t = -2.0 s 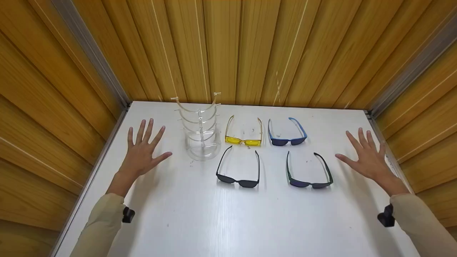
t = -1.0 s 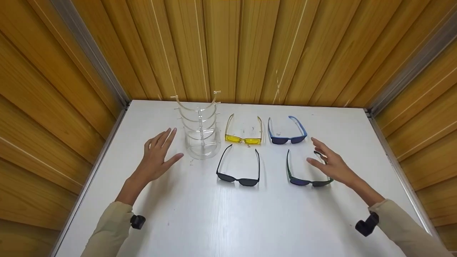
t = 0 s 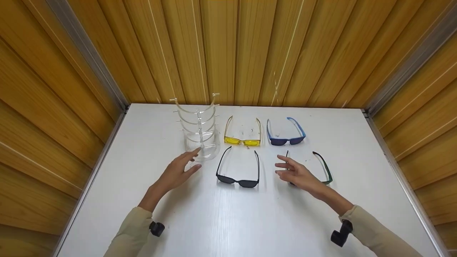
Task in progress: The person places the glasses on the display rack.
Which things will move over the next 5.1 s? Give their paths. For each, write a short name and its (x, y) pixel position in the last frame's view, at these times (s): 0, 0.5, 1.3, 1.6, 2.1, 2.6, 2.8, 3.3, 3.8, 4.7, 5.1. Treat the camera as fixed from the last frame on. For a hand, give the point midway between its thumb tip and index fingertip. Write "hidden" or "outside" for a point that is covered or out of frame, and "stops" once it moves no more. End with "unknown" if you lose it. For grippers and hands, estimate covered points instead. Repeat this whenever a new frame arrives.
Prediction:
black sunglasses: (237, 181) (237, 181) (237, 182) (238, 183) (238, 184) (239, 183) (239, 183) (238, 182) (234, 181) (217, 179) (213, 175)
left hand: (204, 159) (217, 166) (222, 166) (222, 166) (221, 170) (222, 171) (222, 172) (221, 170) (217, 170) (199, 172) (194, 167)
right hand: (282, 167) (271, 177) (265, 178) (266, 177) (264, 177) (265, 174) (264, 174) (264, 172) (260, 172) (241, 169) (237, 165)

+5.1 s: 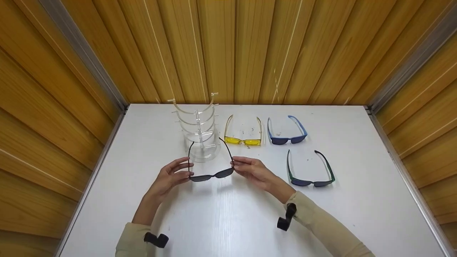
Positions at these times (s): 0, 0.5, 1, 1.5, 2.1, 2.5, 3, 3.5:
black sunglasses: (213, 176) (208, 166) (204, 153) (201, 146) stops
left hand: (193, 168) (189, 159) (184, 149) (182, 143) (183, 140) (184, 142) stops
right hand: (237, 165) (233, 156) (228, 144) (224, 139) (223, 137) (223, 140) stops

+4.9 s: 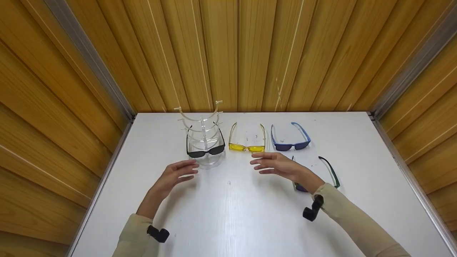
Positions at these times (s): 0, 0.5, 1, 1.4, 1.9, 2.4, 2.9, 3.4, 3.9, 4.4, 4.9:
green-framed sunglasses: (316, 188) (316, 188) (316, 188) (316, 188) (316, 188) (316, 188) (316, 188) (315, 188) (313, 190) (306, 189) (292, 193)
left hand: (198, 167) (223, 170) (242, 173) (258, 173) (276, 177) (286, 178) (293, 172) (296, 174) (295, 174) (287, 175) (273, 180)
right hand: (259, 161) (285, 164) (315, 160) (337, 160) (345, 166) (343, 173) (340, 176) (340, 178) (339, 179) (330, 178) (317, 180)

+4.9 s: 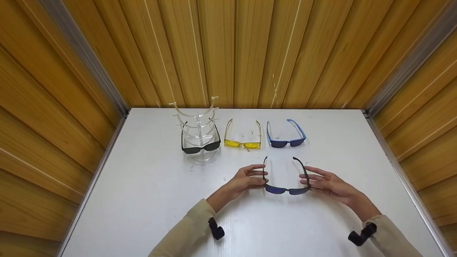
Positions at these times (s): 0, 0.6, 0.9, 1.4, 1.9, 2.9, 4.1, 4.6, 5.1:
green-framed sunglasses: (287, 190) (264, 195) (256, 194) (250, 195) (244, 194) (232, 181) (210, 164) (204, 157) (202, 148)
left hand: (269, 176) (247, 181) (239, 182) (233, 183) (226, 182) (212, 170) (188, 158) (183, 153) (182, 147)
right hand: (312, 177) (290, 181) (282, 180) (276, 181) (269, 179) (257, 166) (235, 150) (229, 147) (227, 141)

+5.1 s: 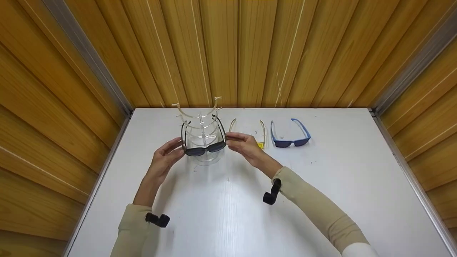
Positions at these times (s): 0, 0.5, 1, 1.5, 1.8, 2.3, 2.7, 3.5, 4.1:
left hand: (185, 147) (185, 138) (185, 137) (185, 137) (183, 137) (177, 146) (188, 156) (216, 162) (228, 159)
right hand: (230, 141) (226, 134) (226, 134) (226, 135) (228, 135) (234, 141) (237, 151) (260, 160) (273, 159)

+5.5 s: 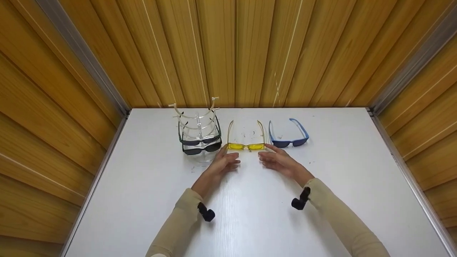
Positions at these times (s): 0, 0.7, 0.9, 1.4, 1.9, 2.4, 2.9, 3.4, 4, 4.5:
yellow glasses: (246, 146) (249, 167) (250, 168) (250, 168) (250, 170) (253, 171) (254, 166) (254, 161) (254, 163) (249, 163)
left hand: (236, 153) (234, 171) (232, 171) (232, 157) (236, 158) (236, 160) (234, 154) (232, 149) (233, 149) (226, 151)
right hand: (268, 152) (276, 171) (278, 169) (275, 157) (274, 158) (277, 160) (280, 154) (281, 148) (279, 148) (275, 146)

